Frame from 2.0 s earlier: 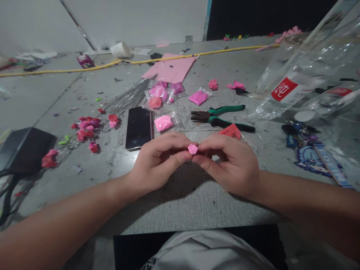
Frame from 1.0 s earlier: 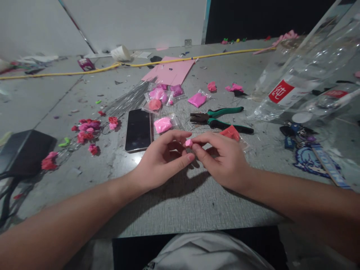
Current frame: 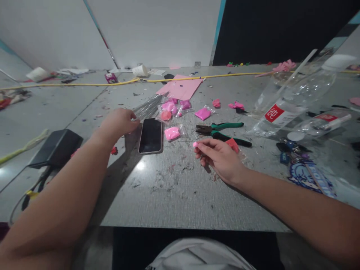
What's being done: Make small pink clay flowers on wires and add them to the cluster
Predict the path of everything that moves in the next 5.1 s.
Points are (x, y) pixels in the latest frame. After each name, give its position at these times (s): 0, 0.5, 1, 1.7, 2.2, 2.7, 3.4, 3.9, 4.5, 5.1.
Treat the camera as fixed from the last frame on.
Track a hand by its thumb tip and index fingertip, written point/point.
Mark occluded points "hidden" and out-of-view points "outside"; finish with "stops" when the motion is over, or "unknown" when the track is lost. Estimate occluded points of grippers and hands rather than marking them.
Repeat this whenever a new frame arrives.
wire frame with red and pink clay flowers: hidden hidden hidden (129, 133) (139, 129) (185, 175) (193, 173) (194, 175) (198, 176) (197, 172)
left hand: (140, 122)/(136, 123) (138, 125)/(138, 126) (134, 123)/(134, 118) (134, 122)/(135, 126) (143, 115)/(141, 113) (196, 157)/(192, 154) (200, 152)/(195, 144) (200, 152)/(197, 143) (202, 154)/(200, 146) (202, 151)/(196, 147)

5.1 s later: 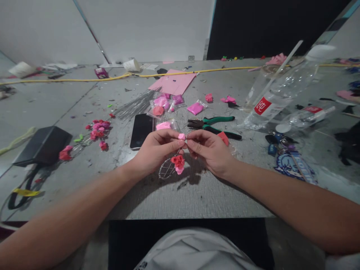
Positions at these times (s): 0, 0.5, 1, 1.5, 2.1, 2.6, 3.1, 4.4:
wire frame with red and pink clay flowers: (178, 163) (181, 164) (180, 165) (173, 160) (176, 158) (177, 156) (176, 159) (172, 160)

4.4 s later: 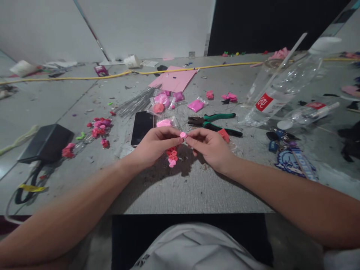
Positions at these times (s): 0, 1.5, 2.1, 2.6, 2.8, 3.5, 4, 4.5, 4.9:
small pink clay flower: (183, 135) (184, 142) (186, 148) (185, 148) (185, 149) (184, 149) (184, 145) (183, 140) (182, 138)
wire frame with red and pink clay flowers: (172, 157) (171, 161) (172, 165) (173, 164) (173, 164) (176, 165) (176, 165) (177, 161) (177, 160)
left hand: (185, 141)/(184, 138) (187, 148)/(186, 147) (187, 155)/(187, 151) (187, 153)/(187, 151) (188, 153)/(187, 153) (188, 153)/(187, 152) (187, 152)/(188, 149) (186, 148)/(183, 144) (186, 146)/(181, 142)
right hand: (183, 139)/(186, 140) (184, 147)/(185, 143) (187, 150)/(188, 148) (188, 151)/(187, 152) (187, 154)/(186, 151) (183, 148)/(185, 149) (187, 138)/(187, 139) (183, 145)/(185, 141) (183, 143)/(184, 141)

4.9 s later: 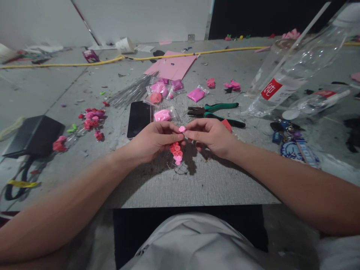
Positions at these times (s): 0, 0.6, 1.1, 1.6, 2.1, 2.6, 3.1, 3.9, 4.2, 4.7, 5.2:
left hand: (187, 138)/(181, 134) (185, 139)/(177, 134) (185, 131)/(179, 136) (188, 136)/(180, 138) (185, 132)/(179, 136) (186, 135)/(180, 137) (186, 136)/(180, 139) (187, 137)/(180, 138) (187, 140)/(186, 139) stops
right hand: (183, 135)/(183, 133) (182, 137)/(182, 134) (183, 136)/(186, 135) (183, 141)/(184, 136) (183, 136)/(184, 134) (183, 137)/(185, 135) (182, 143)/(184, 138) (185, 134)/(186, 134) stops

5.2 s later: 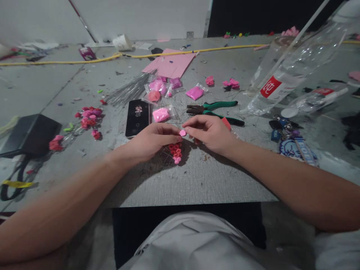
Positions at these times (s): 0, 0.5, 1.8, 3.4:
left hand: (186, 139)/(186, 139) (185, 140)/(185, 139) (185, 138)/(184, 135) (183, 141)/(179, 134)
right hand: (183, 130)/(183, 129) (183, 130)/(183, 131) (183, 137)/(184, 131) (182, 145)/(181, 134)

